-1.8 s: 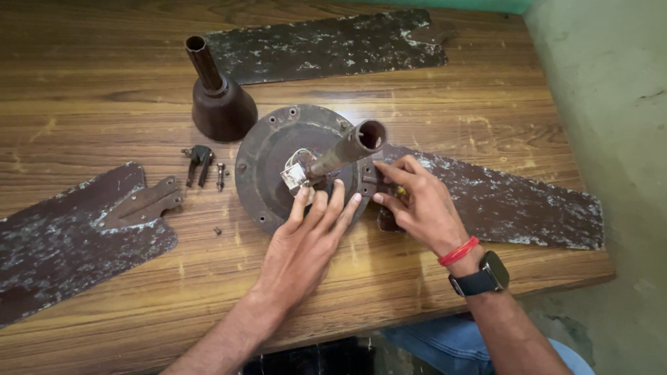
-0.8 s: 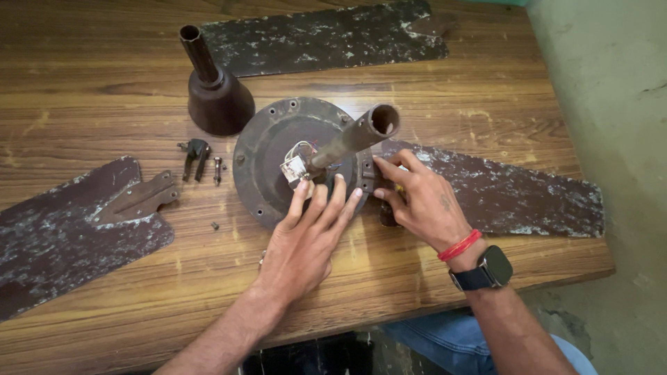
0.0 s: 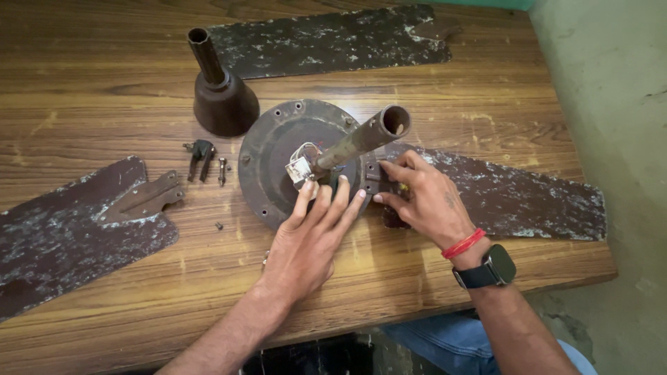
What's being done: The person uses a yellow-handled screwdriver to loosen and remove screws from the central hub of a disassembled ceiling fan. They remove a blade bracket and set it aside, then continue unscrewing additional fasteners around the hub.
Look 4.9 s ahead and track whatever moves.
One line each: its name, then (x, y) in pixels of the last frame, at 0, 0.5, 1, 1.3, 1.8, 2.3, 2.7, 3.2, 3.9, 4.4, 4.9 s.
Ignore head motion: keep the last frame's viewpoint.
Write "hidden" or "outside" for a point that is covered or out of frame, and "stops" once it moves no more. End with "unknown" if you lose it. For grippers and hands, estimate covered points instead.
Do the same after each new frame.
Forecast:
brown paint-flecked fan blade with bracket: (490, 198) (490, 197) (488, 197) (489, 197) (489, 196) (489, 198) (486, 186) (487, 185) (488, 196) stops

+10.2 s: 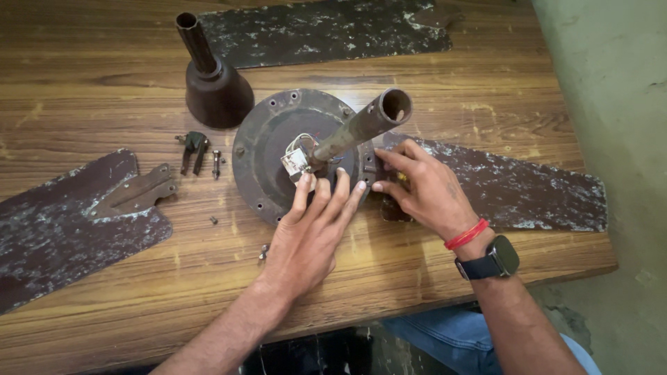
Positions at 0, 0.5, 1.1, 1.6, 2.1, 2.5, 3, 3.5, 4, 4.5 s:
brown paint-flecked fan blade with bracket: (489, 189) (488, 189) (489, 188) (489, 189) (491, 190) (497, 189) (511, 191) stops

